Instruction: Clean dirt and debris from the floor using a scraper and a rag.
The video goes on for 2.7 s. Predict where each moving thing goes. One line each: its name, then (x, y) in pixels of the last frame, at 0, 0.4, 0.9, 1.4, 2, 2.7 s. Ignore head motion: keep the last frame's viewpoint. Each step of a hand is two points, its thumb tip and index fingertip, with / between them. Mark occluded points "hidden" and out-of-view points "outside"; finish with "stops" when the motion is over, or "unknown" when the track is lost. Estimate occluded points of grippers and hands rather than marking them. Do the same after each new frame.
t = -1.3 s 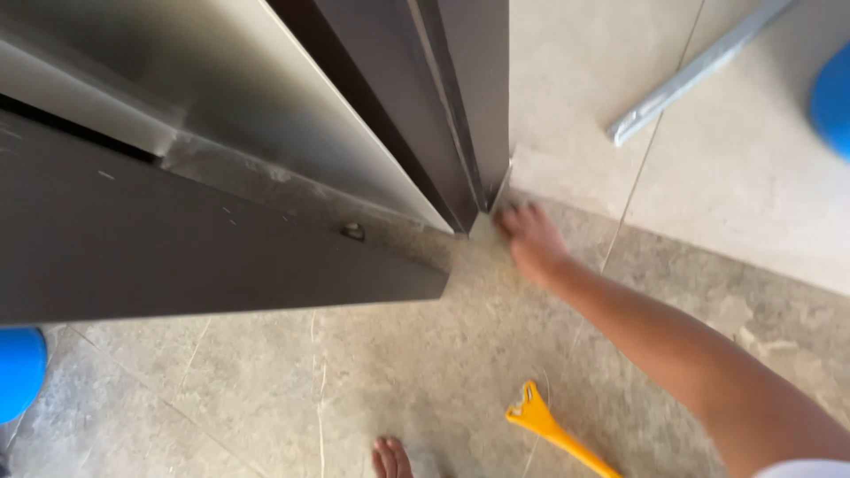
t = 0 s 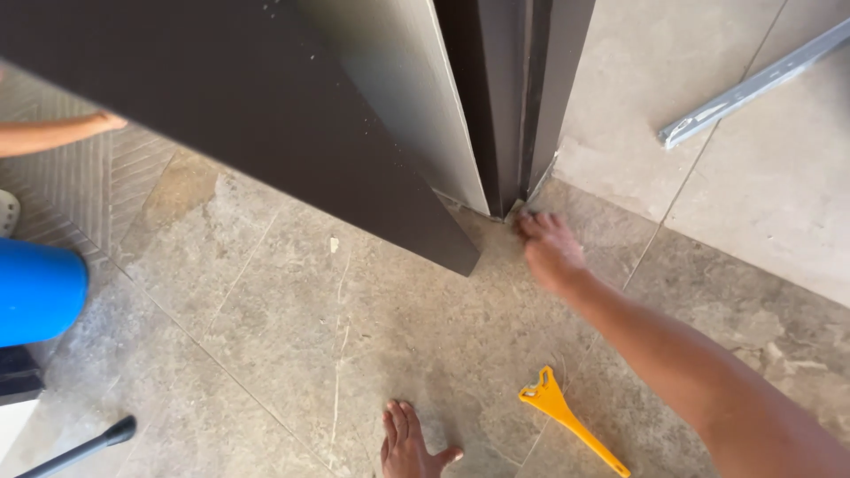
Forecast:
small dark gray rag: (523, 220) (527, 237) (518, 242) (536, 212) (524, 207) (555, 187)
right hand: (540, 251)/(516, 229) (548, 254)/(510, 232) (544, 258)/(513, 238) (549, 238)/(528, 209) (545, 233)/(516, 208) (568, 229)/(541, 195)

